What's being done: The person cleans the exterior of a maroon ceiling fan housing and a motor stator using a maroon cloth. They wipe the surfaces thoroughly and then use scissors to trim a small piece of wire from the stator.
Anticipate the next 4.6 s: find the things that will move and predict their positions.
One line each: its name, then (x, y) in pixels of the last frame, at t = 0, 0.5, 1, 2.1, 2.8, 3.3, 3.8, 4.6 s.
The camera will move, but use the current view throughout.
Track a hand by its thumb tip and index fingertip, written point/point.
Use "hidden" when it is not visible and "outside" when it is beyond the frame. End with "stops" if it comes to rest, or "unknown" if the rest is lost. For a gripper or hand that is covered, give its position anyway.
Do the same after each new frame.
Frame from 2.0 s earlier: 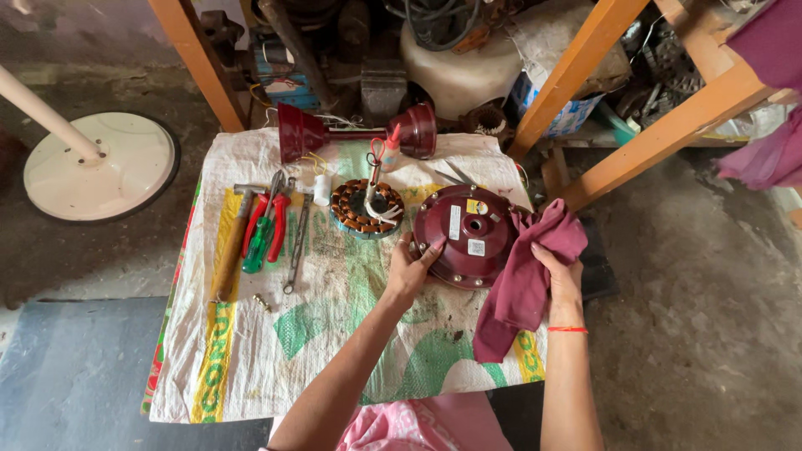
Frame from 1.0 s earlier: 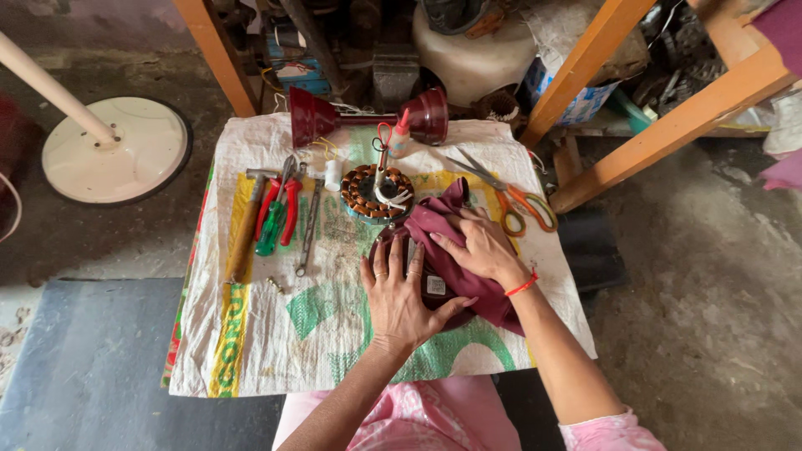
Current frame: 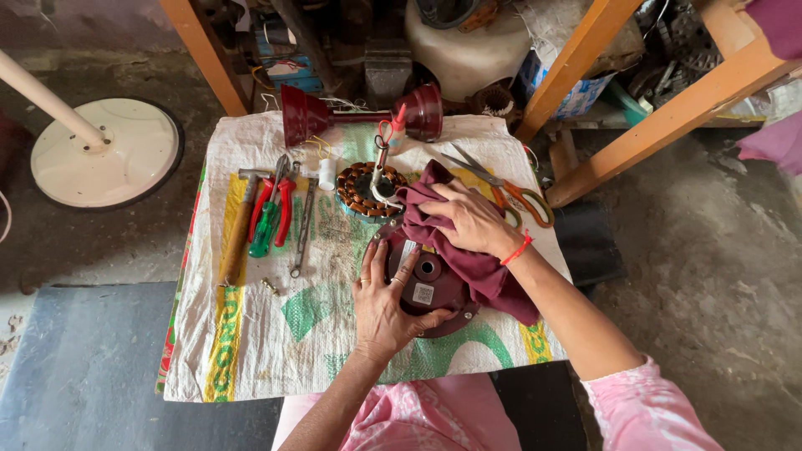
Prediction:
maroon cloth: (461, 251) (490, 266) (472, 247) (547, 254) (463, 286) (474, 275) (458, 269) (452, 267)
left hand: (452, 316)/(414, 245) (452, 320)/(418, 247) (444, 318)/(415, 246) (484, 345)/(415, 289) (452, 319)/(406, 235) (452, 319)/(395, 235) (452, 320)/(398, 244) (452, 323)/(395, 242)
right hand: (443, 230)/(424, 207) (480, 255)/(470, 235) (467, 236)/(449, 218) (550, 233)/(546, 197) (433, 238)/(438, 227) (458, 238)/(456, 226) (432, 236)/(418, 221) (423, 233)/(419, 219)

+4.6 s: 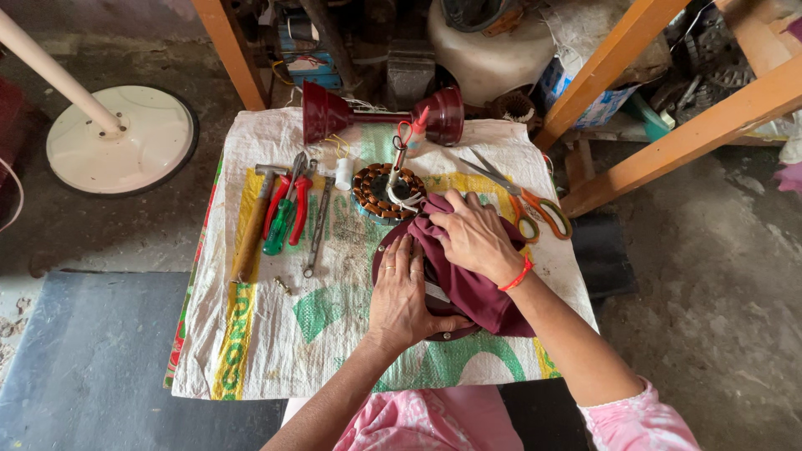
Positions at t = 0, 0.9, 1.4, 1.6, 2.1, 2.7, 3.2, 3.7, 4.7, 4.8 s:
maroon cloth: (469, 273) (458, 273) (477, 282) (486, 306) (480, 259) (515, 288) (531, 224) (475, 227) (441, 223) (441, 222)
left hand: (466, 329)/(412, 244) (465, 328)/(411, 243) (462, 314)/(408, 243) (441, 310)/(407, 249) (494, 356)/(437, 288) (477, 342)/(409, 257) (457, 294)/(383, 243) (432, 266)/(394, 252) (427, 280)/(389, 251) (427, 280)/(387, 250)
right hand: (441, 236)/(438, 223) (430, 234)/(424, 223) (472, 260)/(480, 240) (485, 289)/(497, 266) (469, 233)/(456, 215) (517, 277)/(498, 252) (545, 215)/(528, 159) (481, 233)/(451, 222) (443, 237)/(419, 231) (439, 236)/(414, 231)

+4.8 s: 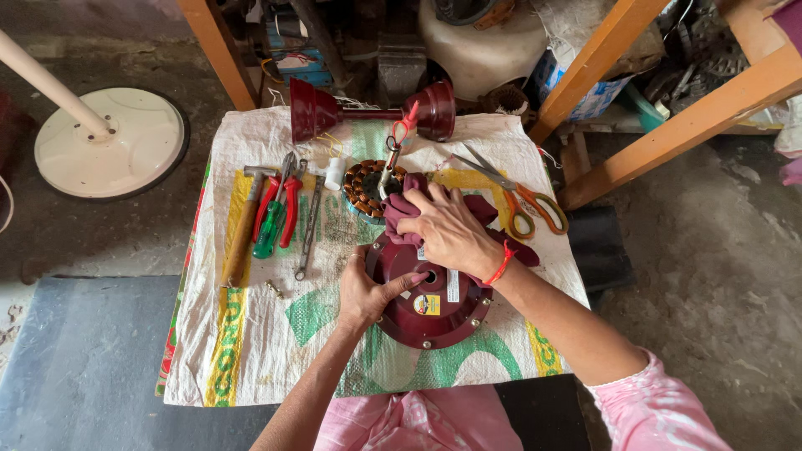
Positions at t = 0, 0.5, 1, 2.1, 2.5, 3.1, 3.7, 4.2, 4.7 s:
maroon cloth: (432, 223) (504, 261) (533, 269) (513, 296) (487, 280) (457, 279) (465, 306) (511, 282) (511, 292)
left hand: (419, 282)/(378, 252) (418, 270)/(377, 255) (410, 276)/(359, 262) (420, 287)/(384, 258) (422, 285)/(388, 261) (372, 260)/(381, 255) (371, 257)/(383, 259) (372, 262)/(376, 251) (381, 246)/(374, 229)
right hand: (430, 237)/(406, 233) (516, 265)/(482, 243) (530, 228)/(503, 196) (483, 263)/(480, 240) (461, 253)/(455, 227) (431, 252)/(438, 223) (467, 346)/(458, 321) (504, 252)/(497, 232) (506, 282)/(496, 222)

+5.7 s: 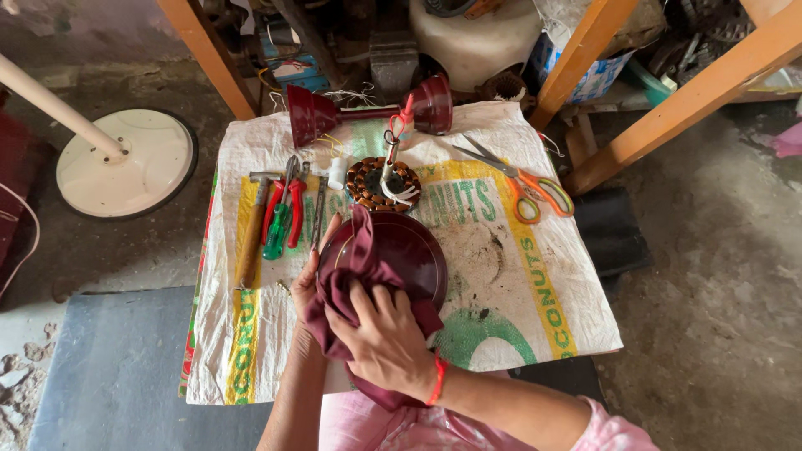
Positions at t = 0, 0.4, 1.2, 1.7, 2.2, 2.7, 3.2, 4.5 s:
maroon cloth: (370, 307) (402, 300) (560, 176) (519, 158) (519, 162) (510, 160) (524, 170) (524, 170)
round maroon fan housing: (383, 273) (373, 286) (392, 284) (452, 267) (468, 264) (468, 273) stops
copper-wound motor stator: (382, 185) (382, 185) (382, 185) (382, 185) (382, 185) (382, 185) (380, 187) (396, 203)
left hand: (312, 252)/(338, 219) (329, 281)/(336, 225) (379, 300)/(363, 225) (443, 320)/(455, 231) (491, 316)/(529, 300) (442, 305)/(441, 253) (331, 215)/(328, 204) (359, 216)/(374, 197)
right hand: (347, 341)/(332, 301) (399, 245)/(409, 221) (564, 141)/(572, 97) (499, 164)/(490, 143) (498, 164)/(489, 141) (486, 172)/(482, 140) (385, 171)/(387, 162) (416, 220)/(421, 172)

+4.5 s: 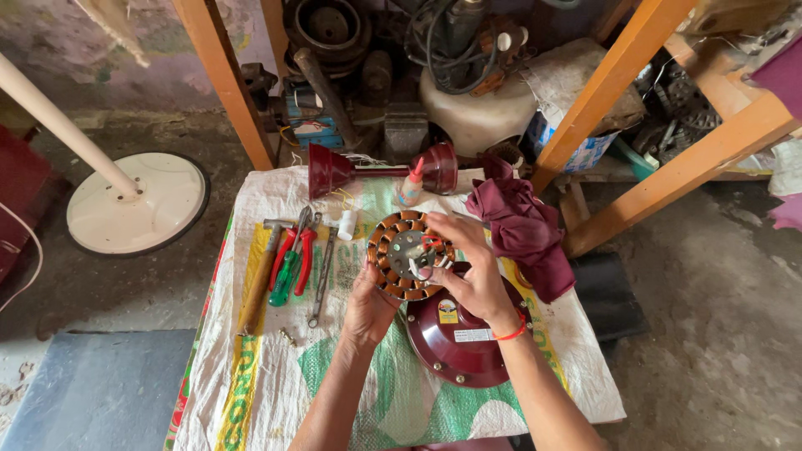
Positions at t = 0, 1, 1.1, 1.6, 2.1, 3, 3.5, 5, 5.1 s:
copper-wound motor stator: (410, 256) (424, 258) (426, 259) (427, 262) (433, 260) (418, 264) stops
left hand: (370, 265)/(384, 247) (372, 272)/(391, 251) (372, 273)/(392, 251) (371, 269)/(396, 250) (383, 260)/(400, 249) (381, 262)/(400, 264) (382, 263)/(402, 268) (409, 264)/(424, 255) (411, 266)/(425, 257)
right hand: (427, 273)/(435, 227) (462, 260)/(456, 240) (463, 262)/(457, 240) (463, 264)/(458, 241) (463, 262)/(466, 234) (405, 330)/(424, 279) (422, 309)/(444, 249) (415, 278)/(435, 240) (409, 288)/(433, 242)

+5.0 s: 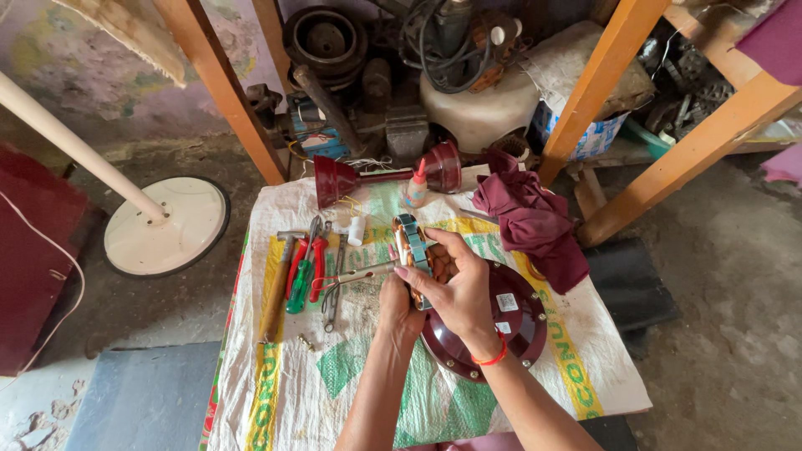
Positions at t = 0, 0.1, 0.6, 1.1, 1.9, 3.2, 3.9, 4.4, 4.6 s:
copper-wound motor stator: (414, 261) (408, 258) (405, 259) (401, 250) (412, 242) (403, 248) (400, 241) stops
left hand: (406, 258)/(420, 248) (407, 260)/(421, 250) (390, 263)/(408, 259) (382, 257)/(405, 257) (378, 256)/(407, 256) (380, 254)/(397, 245) (369, 252)/(378, 240) (382, 251)/(373, 242) (385, 253)/(370, 244)
right hand: (402, 270)/(420, 231) (396, 279)/(416, 233) (389, 297)/(412, 232) (392, 302)/(407, 247) (419, 244)/(425, 245) (414, 258)/(415, 243) (418, 272)/(417, 236) (434, 263)/(428, 239) (429, 264)/(425, 233)

